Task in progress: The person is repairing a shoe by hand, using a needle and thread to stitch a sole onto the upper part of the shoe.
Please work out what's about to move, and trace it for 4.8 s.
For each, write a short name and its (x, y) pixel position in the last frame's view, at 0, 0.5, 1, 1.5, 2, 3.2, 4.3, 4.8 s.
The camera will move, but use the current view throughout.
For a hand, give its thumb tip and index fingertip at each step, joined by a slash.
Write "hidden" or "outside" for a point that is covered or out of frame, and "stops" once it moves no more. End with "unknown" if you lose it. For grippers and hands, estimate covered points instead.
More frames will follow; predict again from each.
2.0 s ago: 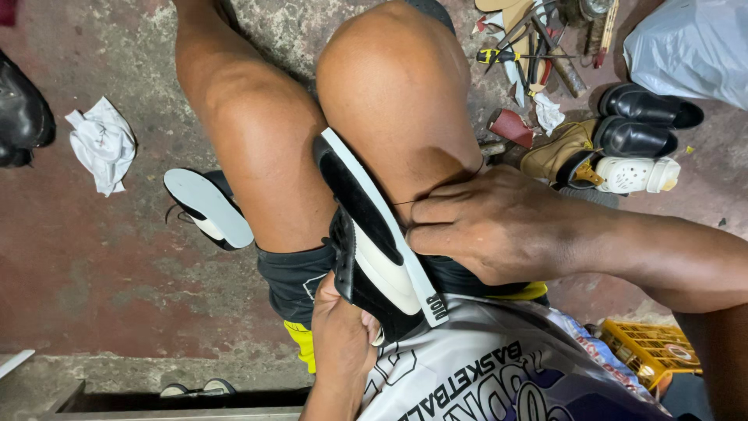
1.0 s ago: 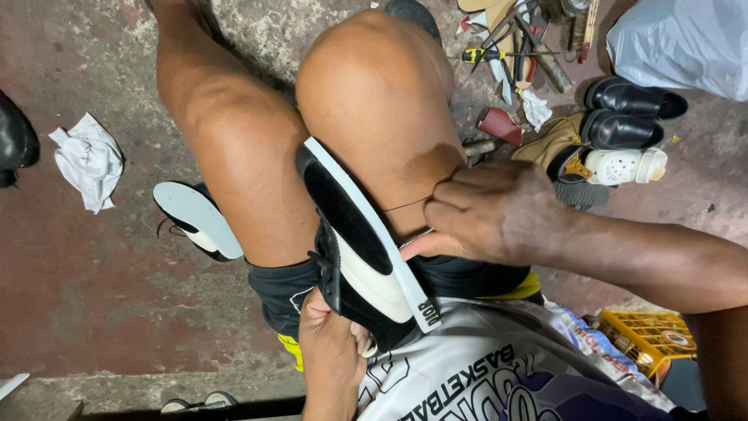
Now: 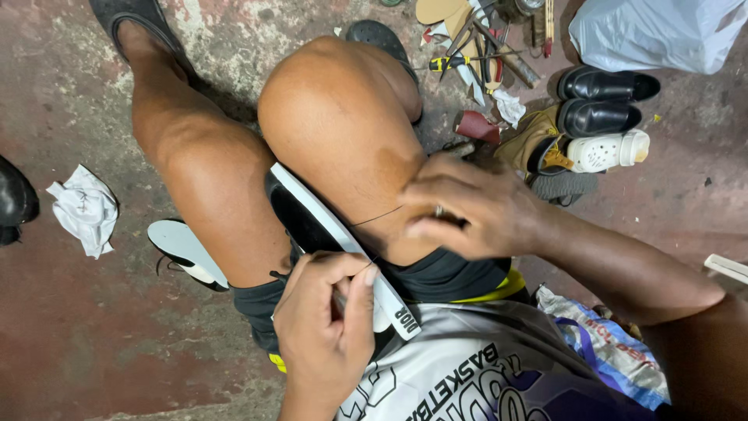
black and white sneaker: (333, 243) (318, 235) (307, 223) (337, 250) (327, 237) (316, 237) (353, 259) (348, 265)
wooden-handled stitching awl: (444, 214) (416, 214) (414, 256) (463, 186) (440, 250) hidden (422, 243) hidden
black stitching thread: (376, 218) (394, 230) (410, 202) (390, 210) (353, 249) (409, 225) (397, 244) (395, 247)
left hand: (366, 270)/(357, 267) (384, 273)/(368, 238) (386, 243)/(377, 234) (344, 279)/(336, 242) (344, 276)/(334, 234) (438, 311)/(344, 208) (271, 382)/(258, 386) (328, 332)/(332, 355)
right hand: (413, 241)/(417, 210) (421, 217)/(423, 204) (436, 256)/(448, 248) (449, 191)/(453, 184) (434, 266)/(407, 226) (497, 220)/(479, 191) (386, 283)/(377, 215) (402, 299)/(377, 208)

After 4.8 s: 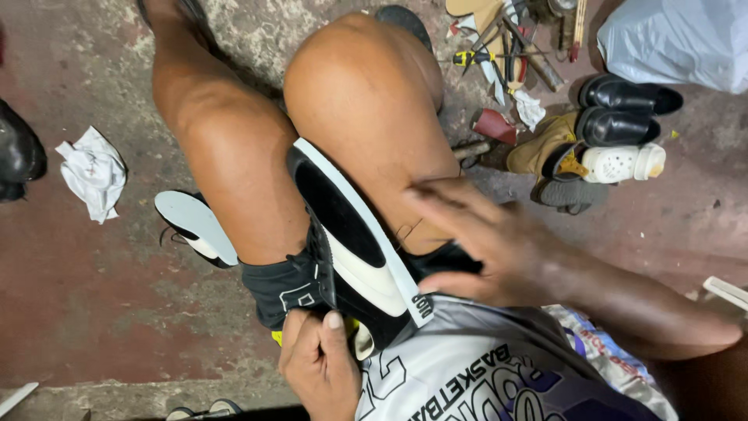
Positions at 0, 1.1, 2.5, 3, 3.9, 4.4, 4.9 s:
black and white sneaker: (355, 248) (354, 245) (332, 253) (354, 264) (351, 249) (355, 257) (361, 250)
wooden-handled stitching awl: hidden hidden (497, 150) (361, 285) (388, 243) (401, 241) (415, 239)
black stitching thread: (407, 230) (413, 183) (420, 201) (445, 201) (404, 188) stops
left hand: (333, 314)/(337, 336) (361, 327)/(348, 360) (308, 344)/(323, 284) (327, 356)/(341, 287) (384, 327)/(383, 312) (392, 326)/(380, 302) (399, 323)/(388, 307)
right hand: (414, 282)/(394, 188) (351, 264)/(388, 260) (499, 173)/(488, 170) (399, 286)/(362, 275) (417, 241)/(393, 238) (415, 252)/(388, 244) (397, 247)/(398, 243)

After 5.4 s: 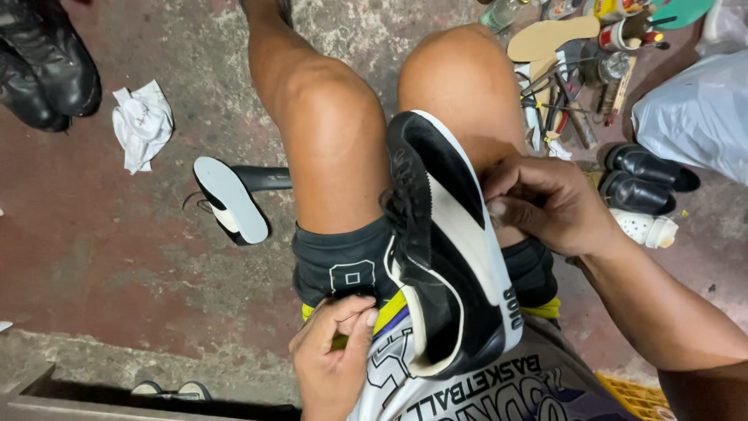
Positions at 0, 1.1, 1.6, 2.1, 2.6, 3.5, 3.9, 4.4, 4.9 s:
black and white sneaker: (450, 243) (409, 235) (408, 241) (411, 244) (405, 239) (423, 212) (434, 203) (421, 228) (410, 204)
wooden-handled stitching awl: (514, 196) (497, 226) hidden hidden hidden (507, 222) (544, 213) (603, 151) (545, 246)
black stitching thread: hidden (448, 192) (439, 196) (455, 194) (466, 186) (485, 185) (487, 187) (496, 211) (498, 261)
left hand: (368, 312)/(359, 295) (390, 279)/(400, 288) (399, 261)/(404, 266) (396, 268)/(400, 270) (387, 275)/(386, 289) (446, 274)/(430, 250) (461, 234)/(461, 224) (413, 250)/(415, 220) (486, 274)/(482, 183)
right hand: (492, 206)/(488, 202) (469, 237)/(460, 235) (474, 238)/(472, 230) (480, 243)/(482, 236) (463, 244)/(471, 226) (500, 239)/(541, 221) (496, 227)/(503, 212) (568, 187)/(582, 154) (500, 261)/(498, 249)

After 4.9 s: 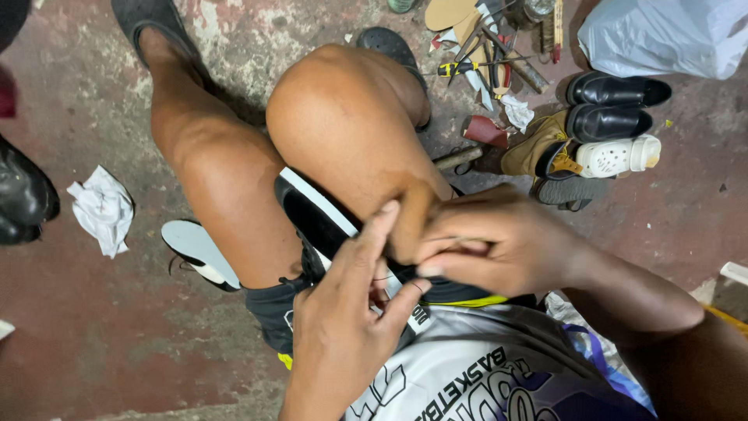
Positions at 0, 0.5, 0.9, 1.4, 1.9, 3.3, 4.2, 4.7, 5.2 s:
black and white sneaker: (331, 236) (328, 229) (327, 223) (347, 264) (355, 269) (349, 259) (358, 254) (333, 293) (345, 297)
wooden-handled stitching awl: (470, 246) (462, 241) (456, 238) (448, 234) (430, 240) hidden (411, 243) (455, 286) (341, 317)
black stitching thread: (411, 283) (422, 224) (416, 201) (406, 230) (409, 232) (406, 196) (432, 176) (419, 202) (416, 207)
left hand: (420, 288)/(383, 205) (440, 305)/(365, 199) (429, 292)/(364, 201) (321, 340)/(319, 355) (275, 374)/(249, 368) (354, 338)/(346, 366) (400, 316)/(375, 327) (309, 372)/(319, 303) (323, 372)/(334, 307)
right hand: (429, 272)/(426, 259) (592, 44)/(595, 37) (466, 228)/(446, 200) (439, 256)/(412, 196) (392, 283)/(381, 210) (343, 283)/(384, 275) (394, 216)/(396, 226) (420, 277)/(389, 265) (378, 312)/(339, 308)

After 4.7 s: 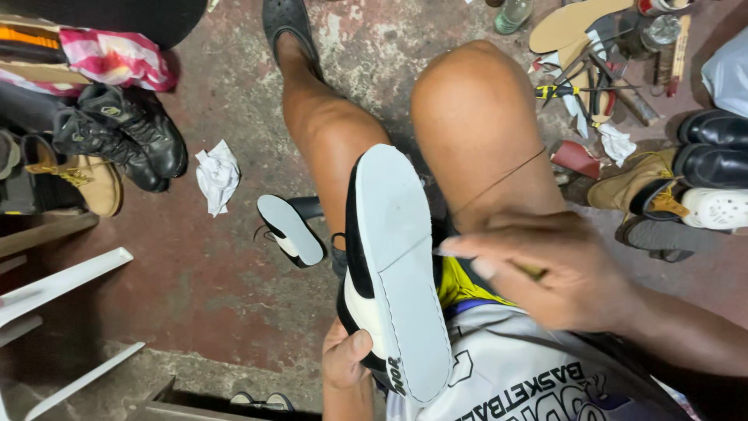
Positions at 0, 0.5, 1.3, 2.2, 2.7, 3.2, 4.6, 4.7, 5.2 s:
black and white sneaker: (392, 272) (401, 279) (412, 254) (419, 257) (442, 253) (454, 253) (427, 257) (428, 264) (436, 274)
wooden-handled stitching awl: (519, 267) (409, 274) (436, 230) (484, 219) (512, 212) (525, 196) hidden hidden hidden
black stitching thread: (496, 185) (495, 184) (464, 180) (464, 180) hidden hidden (443, 195) (443, 199) (450, 187)
left hand: (361, 336)/(377, 281) (371, 342)/(389, 288) (429, 312)/(429, 297) (441, 312)/(438, 287) (368, 319)/(373, 325) (396, 319)/(390, 314) (424, 295)/(430, 279) (424, 301)/(426, 283) (418, 306)/(421, 297)
right hand: (484, 255)/(458, 238) (442, 278)/(409, 264) (468, 239)/(442, 228) (456, 239)/(449, 234) (486, 225)/(478, 222) (494, 210)/(492, 208) (464, 235)/(451, 234) (463, 234)/(453, 235) (457, 240)/(454, 238)

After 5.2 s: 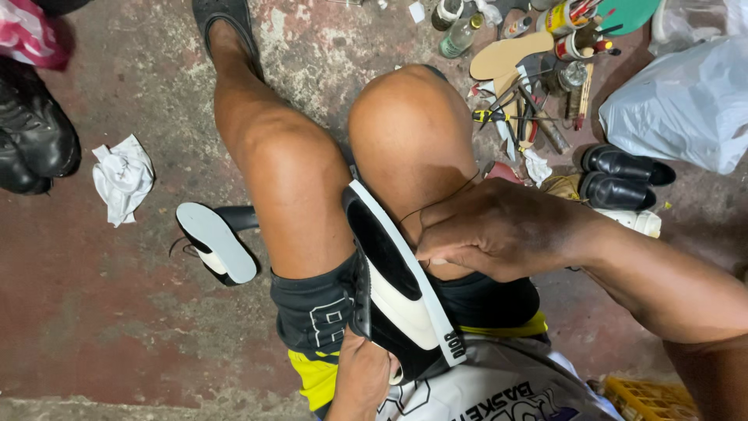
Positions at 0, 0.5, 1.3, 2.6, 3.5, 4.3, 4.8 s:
black and white sneaker: (397, 284) (398, 276) (390, 283) (412, 264) (388, 231) (402, 251) (392, 223)
wooden-handled stitching awl: hidden hidden (449, 232) (474, 252) hidden (501, 247) hidden
black stitching thread: (430, 203) (434, 196) (437, 197) (424, 244) (459, 236) (433, 259) (487, 314)
left hand: (379, 318)/(382, 308) (385, 312)/(387, 306) (371, 343)/(378, 326) (382, 256)/(379, 249) (489, 317)/(422, 198) (477, 305)/(391, 201) (505, 322)/(422, 196)
right hand: (437, 259)/(433, 257) (440, 257)/(442, 253) (445, 249)/(486, 218) (456, 275)/(462, 269) (522, 181)/(533, 179) (478, 270)/(474, 262) (454, 255)/(459, 244)

